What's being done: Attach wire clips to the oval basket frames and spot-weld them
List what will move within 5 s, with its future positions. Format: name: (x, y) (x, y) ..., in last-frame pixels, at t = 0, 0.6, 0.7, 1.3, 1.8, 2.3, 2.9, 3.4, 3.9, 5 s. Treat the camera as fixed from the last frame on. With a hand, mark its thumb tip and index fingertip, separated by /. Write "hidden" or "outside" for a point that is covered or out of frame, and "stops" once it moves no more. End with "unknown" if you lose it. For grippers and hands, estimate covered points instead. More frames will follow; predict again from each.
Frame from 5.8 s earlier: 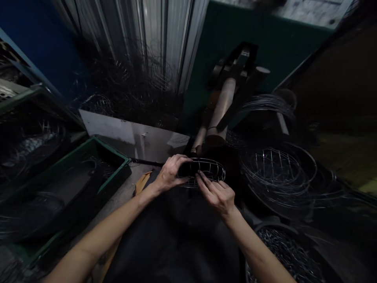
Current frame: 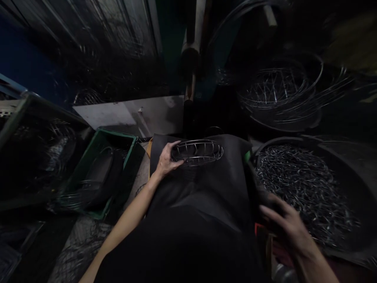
round wire basket frame: (197, 152) (201, 152) (203, 152) (205, 153) (205, 154) (198, 153) (194, 154) (193, 154) (194, 154) (199, 155)
yellow-handled needle-nose pliers: hidden (220, 174) (226, 177) (225, 175) (219, 178) (216, 187) (209, 178) (211, 177) (206, 177) (221, 169)
left hand: (183, 160)/(179, 143) (189, 161)/(186, 143) (191, 162)/(187, 144) (195, 163)/(189, 144) (195, 161)/(187, 146) (185, 159)/(180, 145) (179, 159)/(175, 148) (176, 159)/(173, 148) (177, 159)/(173, 149) (181, 162)/(178, 151)

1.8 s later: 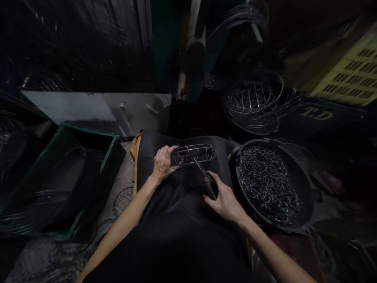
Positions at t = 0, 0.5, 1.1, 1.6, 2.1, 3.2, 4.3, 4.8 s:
round wire basket frame: (193, 155) (186, 154) (182, 155) (181, 155) (182, 155) (186, 156) stops
yellow-handled needle-nose pliers: (207, 178) (203, 186) (197, 178) (198, 178) (194, 178) (207, 169) (194, 182) (214, 183)
left hand: (183, 163)/(176, 147) (173, 160)/(168, 146) (167, 161)/(163, 149) (163, 161)/(160, 150) (165, 160)/(161, 150) (169, 164)/(166, 152) (175, 164)/(167, 154) (175, 165)/(166, 154)
right hand: (205, 194)/(205, 172) (203, 196)/(206, 177) (193, 194)/(194, 184) (197, 190)/(194, 182) (191, 192)/(189, 188) (210, 182)/(208, 182) (190, 202)/(190, 195) (207, 202)/(210, 197)

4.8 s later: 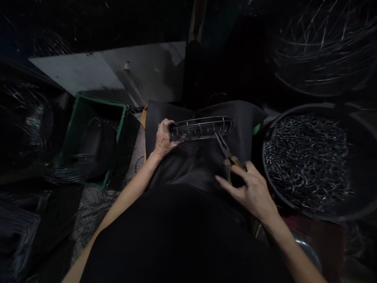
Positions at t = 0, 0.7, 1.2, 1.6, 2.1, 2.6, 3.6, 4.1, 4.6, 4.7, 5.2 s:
round wire basket frame: (201, 129) (201, 131) (197, 130) (192, 129) (185, 136) (178, 143) (179, 102) (188, 15) (178, 75) (174, 95) (174, 102)
yellow-handled needle-nose pliers: (229, 158) (221, 156) (209, 156) (199, 154) (242, 166) (310, 185) hidden hidden hidden hidden hidden
left hand: (185, 137)/(174, 125) (185, 137)/(174, 126) (179, 136)/(170, 125) (176, 135)/(168, 125) unknown
right hand: (216, 177)/(221, 173) (211, 172)/(211, 166) (203, 172)/(202, 166) (195, 171)/(195, 162) unknown

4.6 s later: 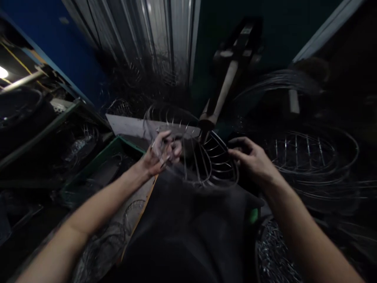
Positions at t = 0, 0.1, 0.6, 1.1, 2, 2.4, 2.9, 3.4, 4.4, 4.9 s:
round wire basket frame: (191, 149) (184, 163) (184, 166) (182, 164) (183, 160) (184, 157) (182, 155) (184, 156) (183, 153) (181, 154)
right hand: (231, 149)/(233, 143) (232, 155)/(233, 148) (214, 142)/(215, 138) (217, 143)/(218, 140) (218, 144)/(219, 140) (219, 144)/(219, 141) (221, 147)/(221, 141) (217, 140)/(217, 140) (218, 143)/(218, 142) (222, 153)/(223, 147)

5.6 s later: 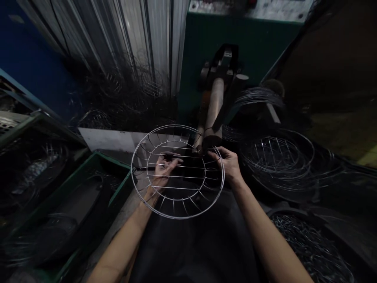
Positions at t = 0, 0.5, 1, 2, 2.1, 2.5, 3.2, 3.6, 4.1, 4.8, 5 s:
left hand: (178, 160)/(173, 156) (174, 156)/(173, 155) (171, 157)/(169, 157) (168, 162)/(165, 161) (167, 161)/(165, 160) (168, 160)/(168, 160) (168, 164)/(168, 165) (169, 165)/(170, 165) (168, 164)/(168, 164) (179, 176)/(170, 166) (169, 167)/(175, 165)
right hand: (208, 153)/(209, 152) (207, 152)/(208, 152) (212, 161)/(211, 155) (208, 152)/(207, 150) (208, 152)/(207, 150) (209, 153)/(207, 149) (208, 152)/(206, 150) (214, 157)/(212, 152) (207, 146)/(211, 144) (208, 152)/(209, 151) (208, 151)/(208, 149)

